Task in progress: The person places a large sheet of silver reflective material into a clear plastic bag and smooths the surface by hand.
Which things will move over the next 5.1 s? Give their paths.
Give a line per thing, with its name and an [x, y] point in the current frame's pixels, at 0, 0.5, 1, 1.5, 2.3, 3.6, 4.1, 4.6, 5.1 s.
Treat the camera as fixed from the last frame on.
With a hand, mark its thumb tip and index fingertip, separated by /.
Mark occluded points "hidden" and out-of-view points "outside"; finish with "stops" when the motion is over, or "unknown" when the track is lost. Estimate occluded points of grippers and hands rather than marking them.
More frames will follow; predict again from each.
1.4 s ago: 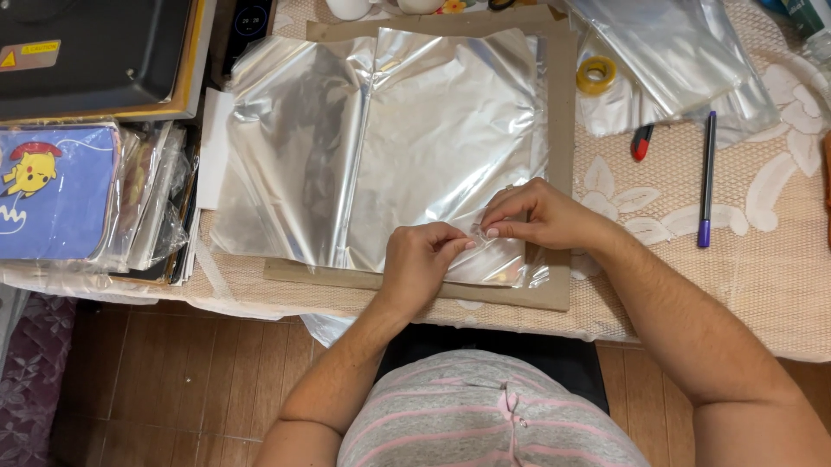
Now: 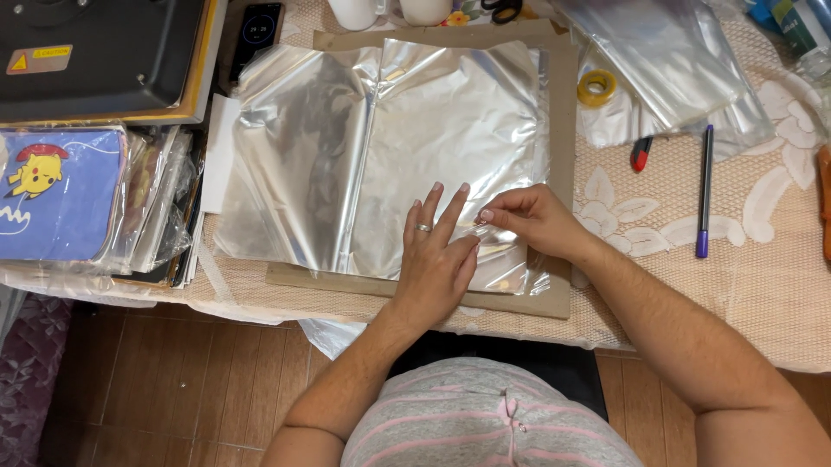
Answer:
left hand: [478, 247]/[478, 243] [471, 244]/[463, 244] [463, 227]/[451, 230] [485, 280]/[497, 262] [464, 230]/[454, 206] [482, 237]/[484, 229] [490, 242]/[489, 246] [489, 277]/[492, 270] [478, 246]/[488, 238]
right hand: [482, 215]/[474, 219] [484, 216]/[475, 221] [483, 218]/[476, 217] [482, 208]/[474, 207] [481, 214]/[473, 212] [485, 214]/[475, 208] [481, 212]/[475, 203] [483, 210]/[492, 200] [484, 213]/[474, 191]

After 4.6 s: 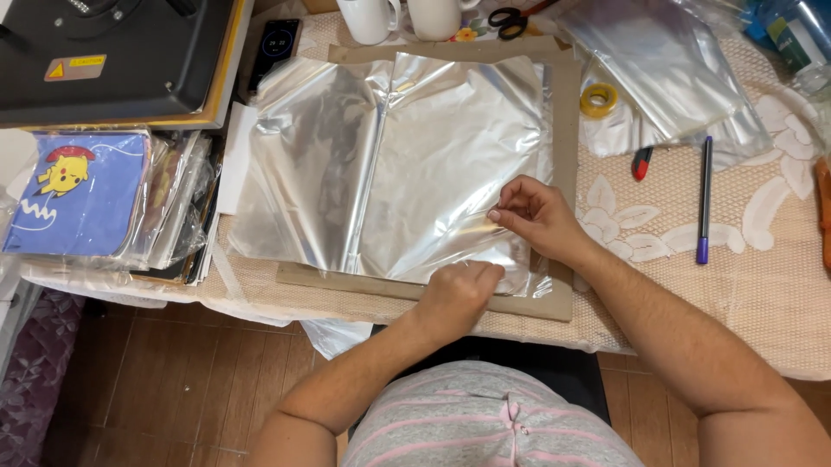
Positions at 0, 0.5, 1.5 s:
left hand: [494, 279]/[497, 273] [484, 247]/[493, 240] [502, 280]/[513, 264]
right hand: [489, 214]/[498, 205] [491, 216]/[481, 196] [487, 220]/[481, 212]

